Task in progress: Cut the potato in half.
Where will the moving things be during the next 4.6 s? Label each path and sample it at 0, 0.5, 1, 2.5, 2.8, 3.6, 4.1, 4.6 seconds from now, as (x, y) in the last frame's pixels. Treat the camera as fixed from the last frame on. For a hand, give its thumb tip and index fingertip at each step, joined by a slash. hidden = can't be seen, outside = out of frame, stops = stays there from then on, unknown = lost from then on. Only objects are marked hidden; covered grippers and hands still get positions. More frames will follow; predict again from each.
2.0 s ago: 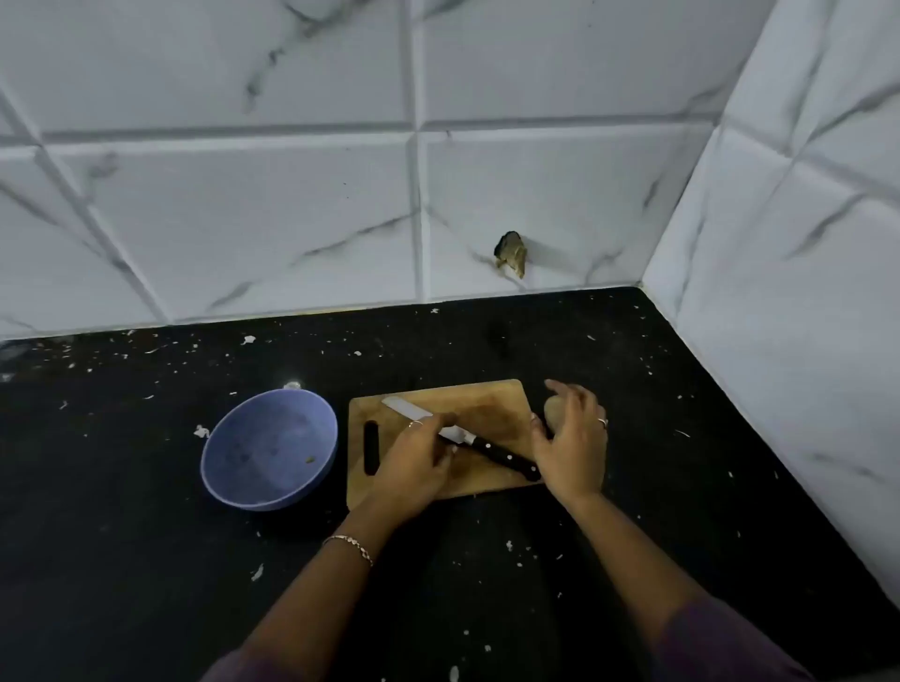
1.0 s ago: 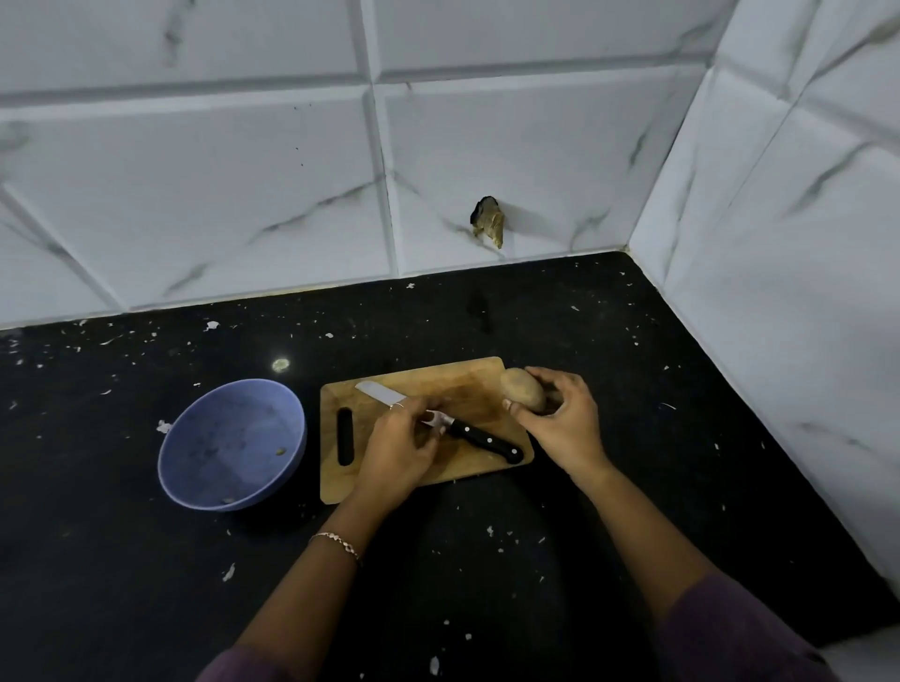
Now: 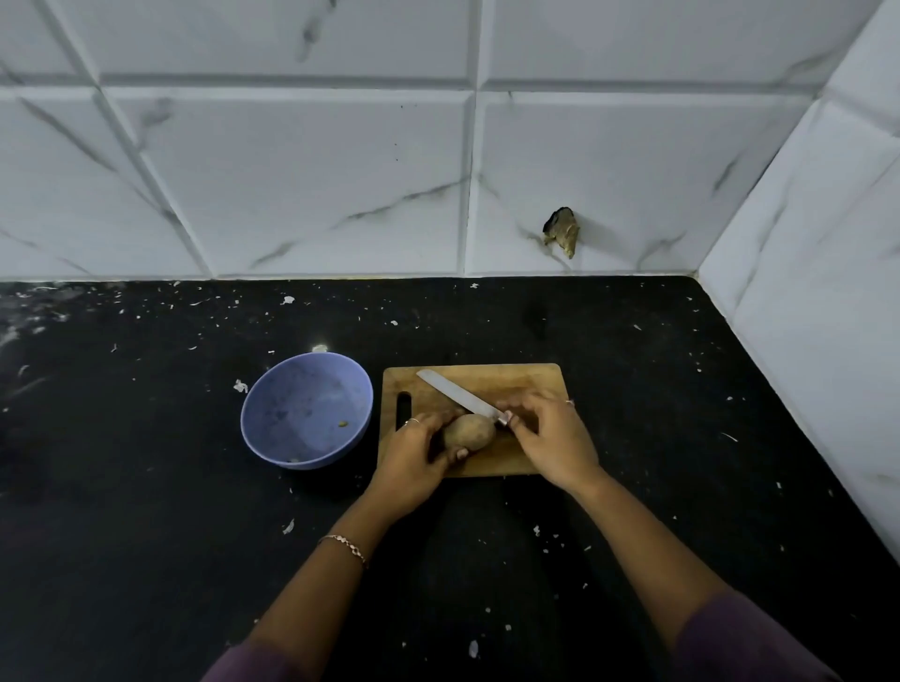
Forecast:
black-handled knife: (492, 412) (515, 414) (506, 412) (499, 423) (495, 422) (494, 429) (494, 431) (493, 452)
potato: (470, 433) (474, 429) (489, 417) (493, 419) (492, 419) (492, 418) (491, 419) (501, 419)
left hand: (462, 449)/(458, 406) (470, 444)/(462, 403) (486, 433)/(475, 396) (483, 436)/(478, 398) (479, 436)/(476, 397) (480, 433)/(474, 395) (479, 434)/(473, 393) (460, 422)/(448, 388)
right hand: (505, 413)/(498, 402) (522, 442)/(529, 430) (508, 445)/(509, 398) (508, 478)/(504, 417) (505, 471)/(500, 413) (504, 479)/(497, 423) (506, 487)/(495, 431) (508, 514)/(497, 459)

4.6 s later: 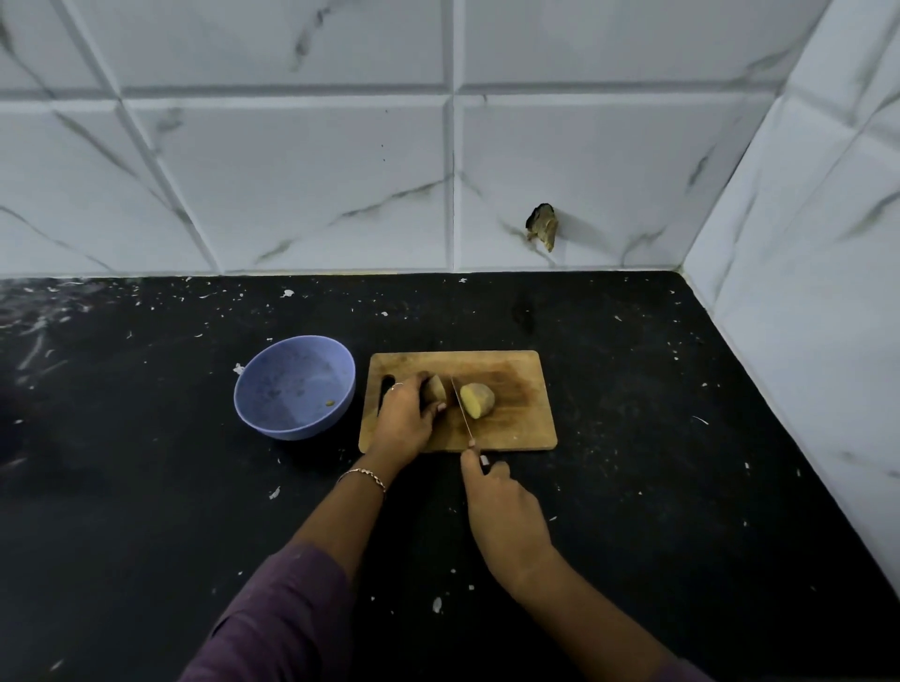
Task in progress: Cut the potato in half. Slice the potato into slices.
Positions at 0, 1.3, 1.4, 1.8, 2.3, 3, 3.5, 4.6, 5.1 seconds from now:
black-handled knife: (468, 429) (496, 399) (501, 400) (507, 402) (502, 408) (497, 400) (496, 401) (501, 411) (493, 423)
potato half: (435, 389) (387, 375) stops
left hand: (438, 401)/(429, 370) (476, 405)/(462, 363) (493, 425)/(470, 372) (491, 415)/(481, 369) (485, 413)/(470, 375) (472, 410)/(470, 374) stops
right hand: (477, 484)/(468, 433) (497, 440)/(497, 400) (502, 443)/(501, 405) (507, 444)/(506, 406) (503, 448)/(503, 412) (494, 442)/(494, 403) (491, 442)/(494, 401) (500, 444)/(494, 417) (500, 440)/(489, 423)

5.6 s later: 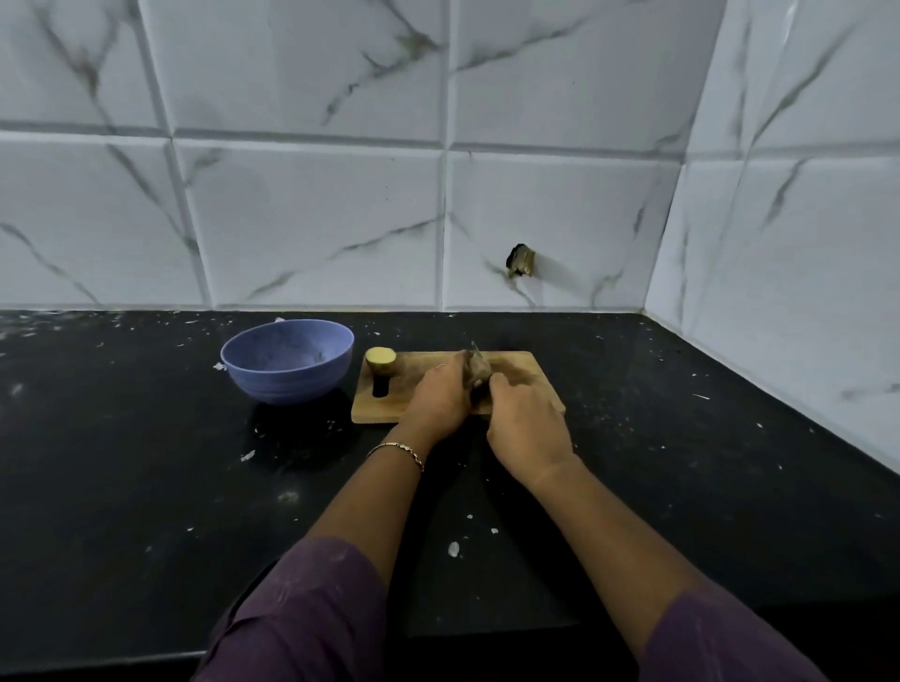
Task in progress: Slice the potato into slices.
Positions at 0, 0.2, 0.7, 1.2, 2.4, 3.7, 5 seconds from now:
black-handled knife: (480, 366) (481, 365) (496, 373) (487, 367) (478, 368) (467, 368) (478, 363)
right hand: (500, 404)/(490, 387) (497, 397)/(487, 381) (507, 400)/(498, 382) (495, 385)/(489, 360) (484, 395)/(477, 367) (476, 408)/(472, 379) (482, 389)/(482, 357)

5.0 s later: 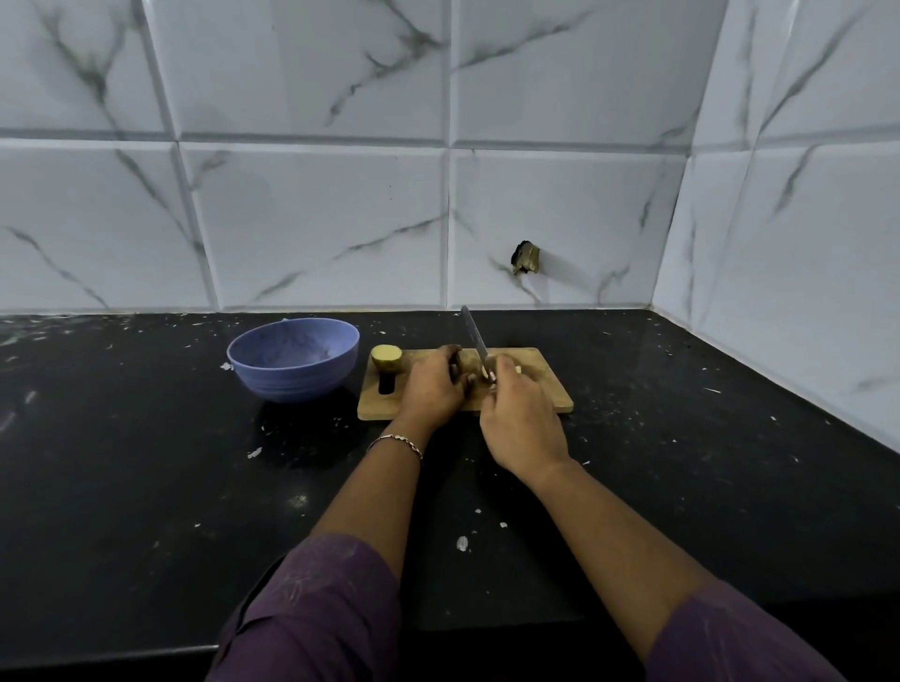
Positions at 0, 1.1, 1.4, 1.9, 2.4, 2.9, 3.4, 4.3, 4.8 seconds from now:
black-handled knife: (484, 359) (475, 357) (476, 361) (476, 362) (469, 356) (471, 363) (465, 358) (457, 365) (467, 373)
right hand: (489, 385)/(488, 352) (477, 382)/(476, 357) (479, 388)/(477, 365) (480, 391)/(477, 370) (474, 389)/(472, 355) (479, 398)/(471, 380) (478, 399)/(469, 363) (476, 401)/(464, 370) (487, 400)/(469, 369)

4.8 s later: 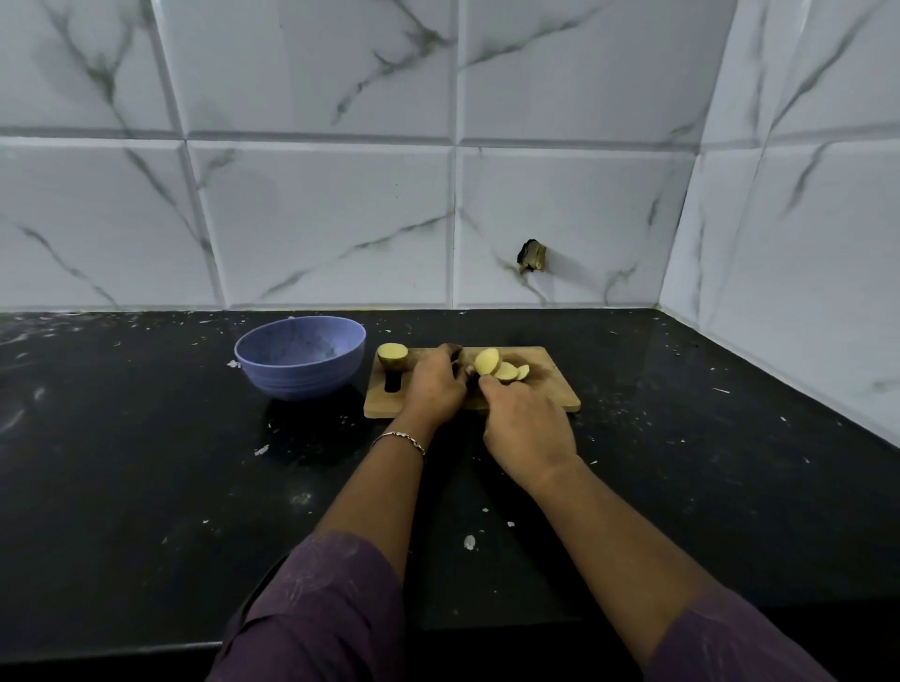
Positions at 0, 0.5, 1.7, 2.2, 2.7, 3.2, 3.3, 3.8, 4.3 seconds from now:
black-handled knife: (474, 371) (475, 372) (489, 359) (488, 363) (488, 351) stops
potato: (460, 364) (461, 362) (472, 360) (461, 349) (455, 346) stops
left hand: (466, 366)/(455, 345) (469, 372)/(456, 347) (484, 375)/(472, 343) (478, 361)/(460, 337) (470, 348)/(460, 343) (454, 348)/(452, 342) stops
right hand: (494, 398)/(476, 367) (497, 398)/(476, 359) (501, 377)/(499, 345) (497, 379)/(490, 362) (493, 359)/(489, 341) (496, 356)/(491, 340) (495, 357)/(491, 341) (496, 361)/(492, 349) (494, 361)/(490, 350)

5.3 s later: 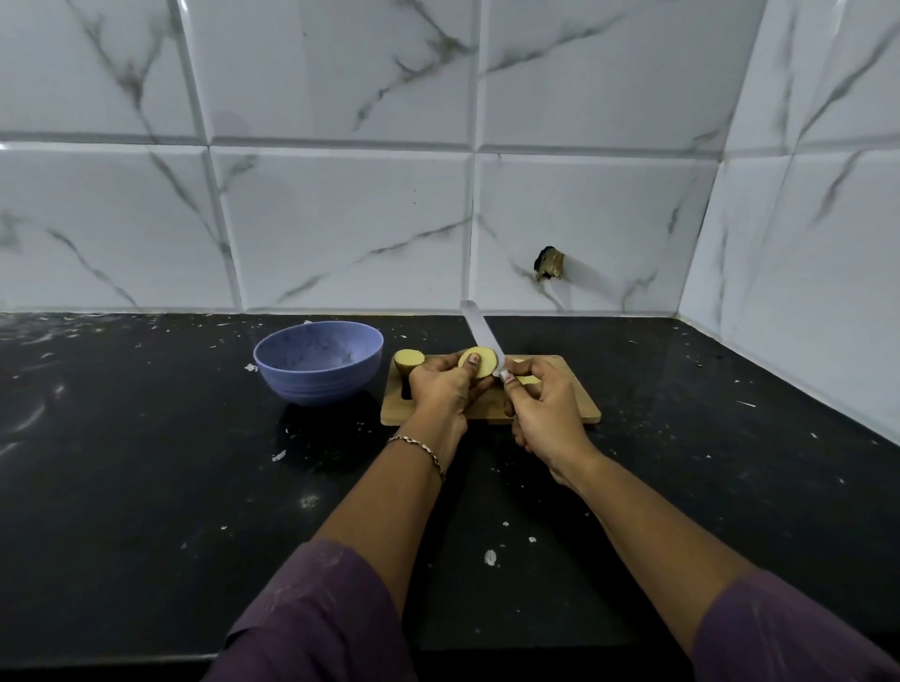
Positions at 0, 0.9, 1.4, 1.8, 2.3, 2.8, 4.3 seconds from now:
black-handled knife: (499, 366) (481, 375) (482, 372) (473, 383) (505, 360) (525, 359) (538, 350)
potato: (478, 363) (466, 364) (468, 369) (452, 370) (444, 366) (434, 391) (413, 392)
round potato slice: (510, 370) (510, 370) (510, 370) (510, 370) (510, 370) (510, 370) (529, 350)
left hand: (478, 360)/(476, 357) (453, 353)/(461, 359) (469, 352)/(473, 357) (457, 344)/(457, 357) (448, 351)/(449, 357) (420, 369)/(416, 362) (492, 351)/(496, 337)
right hand: (506, 373)/(500, 365) (489, 387)/(484, 379) (493, 383)/(488, 378) (486, 390)/(478, 379) (511, 371)/(504, 361) (528, 366)/(523, 364) (544, 356)/(553, 333)

